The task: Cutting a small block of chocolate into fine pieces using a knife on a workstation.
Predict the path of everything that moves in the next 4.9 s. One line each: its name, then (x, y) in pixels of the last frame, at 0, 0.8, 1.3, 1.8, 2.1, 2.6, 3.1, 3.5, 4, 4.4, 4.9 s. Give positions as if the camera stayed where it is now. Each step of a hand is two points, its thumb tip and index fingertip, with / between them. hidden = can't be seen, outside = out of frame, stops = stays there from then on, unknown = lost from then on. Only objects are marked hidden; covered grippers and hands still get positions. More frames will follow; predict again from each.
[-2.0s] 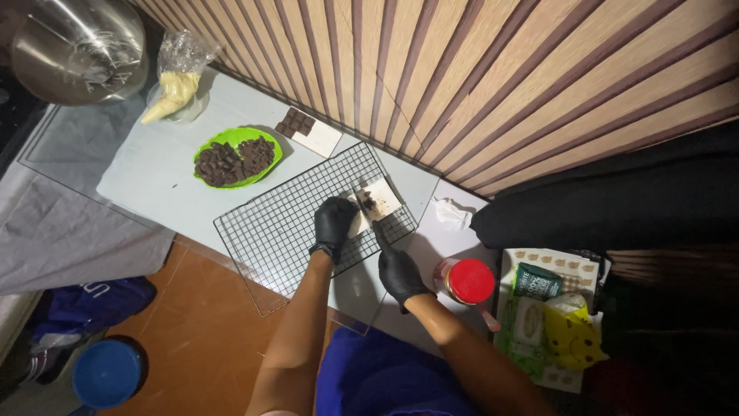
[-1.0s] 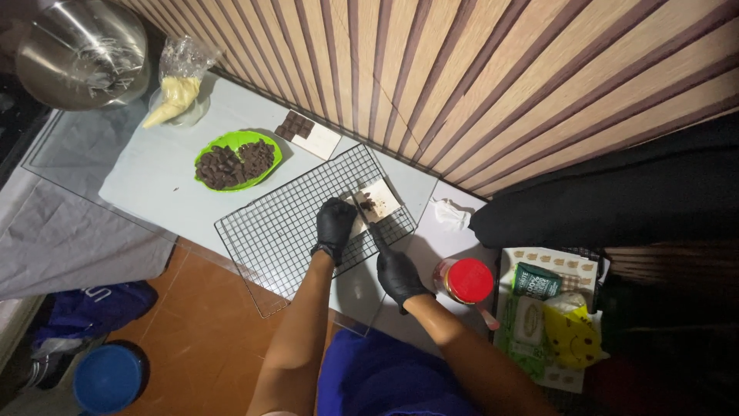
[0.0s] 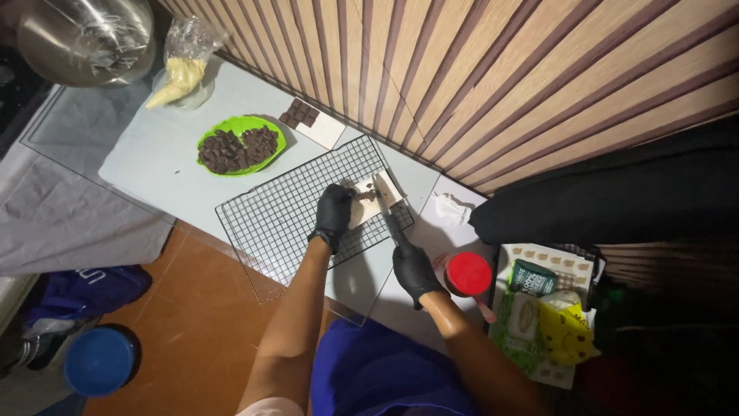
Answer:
black-handled knife: (388, 215) (393, 220) (387, 224) (391, 219) (399, 216) (399, 218) (402, 214) (406, 213) (402, 214) (386, 213) (383, 208)
small white cutting card: (373, 198) (373, 198) (373, 198) (373, 198) (373, 198) (373, 198) (372, 202) (367, 205) (316, 190) (217, 137) (218, 121)
chopped dark chocolate bits: (366, 194) (366, 197) (370, 198) (370, 198) (370, 198) (370, 198) (370, 198) (361, 206) (313, 193) (216, 141) (230, 147)
left hand: (352, 194)/(355, 193) (348, 199)/(353, 195) (353, 202)/(355, 199) (361, 202)/(361, 201) (352, 202)/(347, 184) (375, 225)/(355, 185) (379, 228)/(356, 190) (371, 227)/(351, 188) (319, 207)/(297, 185) (235, 162)/(203, 134) (218, 125)/(206, 96)
right hand: (396, 249)/(388, 217) (402, 258)/(393, 223) (400, 263)/(388, 227) (403, 259)/(394, 223) (405, 256)/(399, 229) (407, 254)/(403, 225) (408, 252)/(408, 233) (407, 250)/(410, 242) (403, 253)/(406, 239) (385, 249)/(388, 229) (382, 246)/(382, 212)

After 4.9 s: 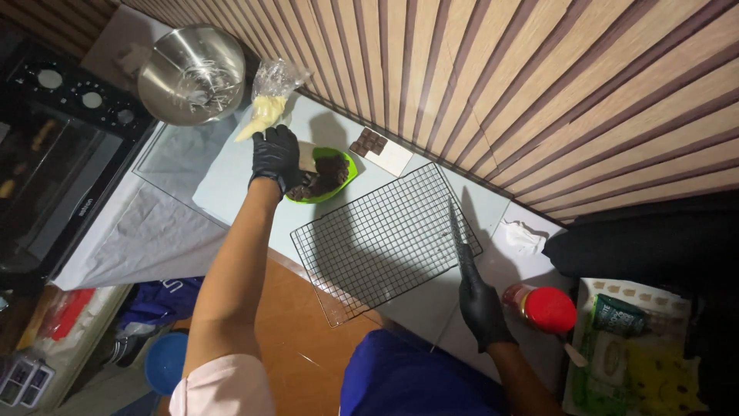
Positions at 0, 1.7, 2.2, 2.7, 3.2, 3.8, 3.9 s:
small white cutting card: (303, 158) (443, 228) stops
left hand: (297, 159)/(288, 133) (385, 139)/(376, 138) (420, 233)/(418, 231) (436, 236)/(433, 229) stops

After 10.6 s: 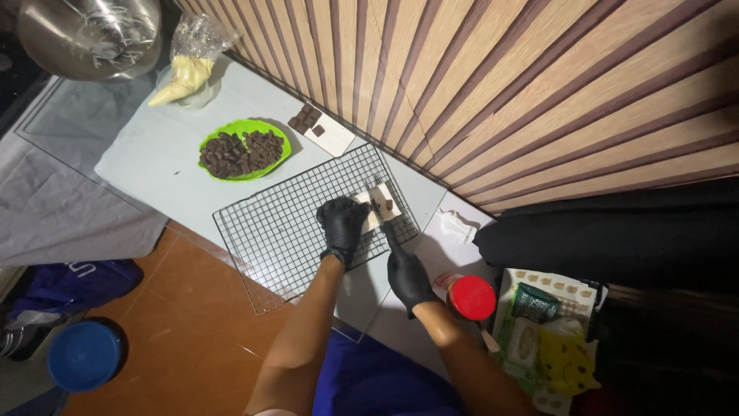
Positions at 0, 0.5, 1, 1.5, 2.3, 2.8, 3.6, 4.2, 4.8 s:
black-handled knife: (385, 223) (381, 224) (381, 225) (409, 222) (389, 224) (387, 224) (382, 226) stops
left hand: (367, 209)/(367, 206) (367, 207)/(363, 214) (366, 206)/(364, 212) (392, 205)/(385, 204) (366, 211)/(370, 209) (368, 208)/(365, 205) stops
right hand: (390, 257)/(384, 225) (389, 262)/(382, 228) (390, 258)/(383, 226) (407, 256)/(408, 228) (397, 261)/(390, 233) (395, 262)/(388, 230) (392, 262)/(383, 226) stops

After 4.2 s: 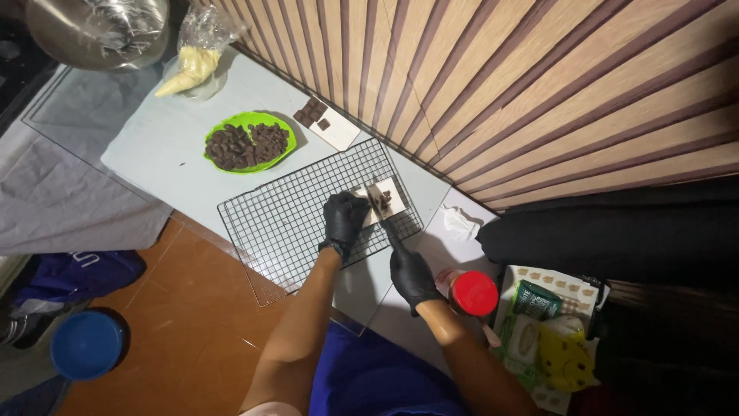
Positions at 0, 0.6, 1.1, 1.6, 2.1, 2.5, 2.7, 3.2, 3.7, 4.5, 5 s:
black-handled knife: (383, 221) (382, 219) (383, 218) (381, 219) (379, 218) (377, 220) (376, 220) (386, 219) (384, 222) (383, 221) (405, 222)
right hand: (393, 255)/(385, 223) (391, 258)/(384, 220) (390, 251)/(382, 218) (388, 250)/(380, 223) (388, 252)/(380, 220) (384, 259)/(378, 230) (381, 258)/(378, 241) (392, 251)/(386, 222) (391, 257)/(387, 231) (388, 253)/(382, 221) (402, 257)/(404, 231)

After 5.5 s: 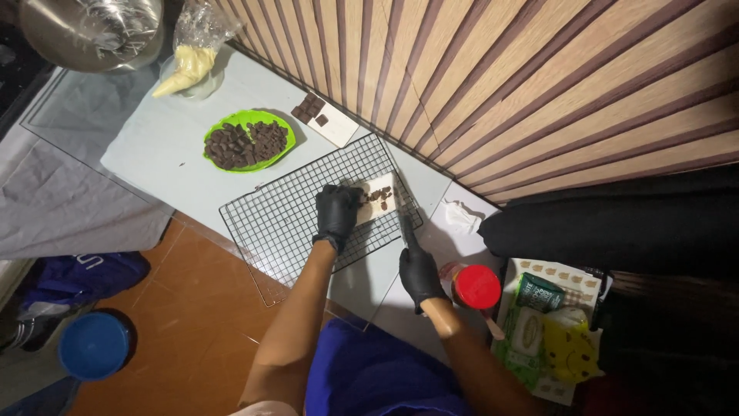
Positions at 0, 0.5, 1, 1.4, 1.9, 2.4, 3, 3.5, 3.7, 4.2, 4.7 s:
black-handled knife: (404, 215) (404, 217) (377, 227) (379, 228) (379, 230) (376, 228) (379, 227) (380, 224) stops
dark chocolate square: (321, 120) (321, 120) (321, 120) (332, 145) (345, 176) (359, 207) (363, 202) (368, 197) (367, 200) stops
left hand: (359, 198)/(361, 194) (361, 190)/(362, 182) (323, 129)/(323, 111) (321, 112)/(315, 100) (324, 120)/(322, 108) (365, 221)/(357, 212) (366, 211)/(360, 199) stops
right hand: (402, 246)/(401, 225) (409, 259)/(403, 222) (394, 267)/(383, 229) (399, 276)/(385, 231) (394, 264)/(384, 231) (394, 265)/(383, 234) (392, 262)/(383, 232) (390, 261)/(380, 227) (392, 266)/(382, 228) (391, 267)/(381, 228) (385, 257)/(377, 222)

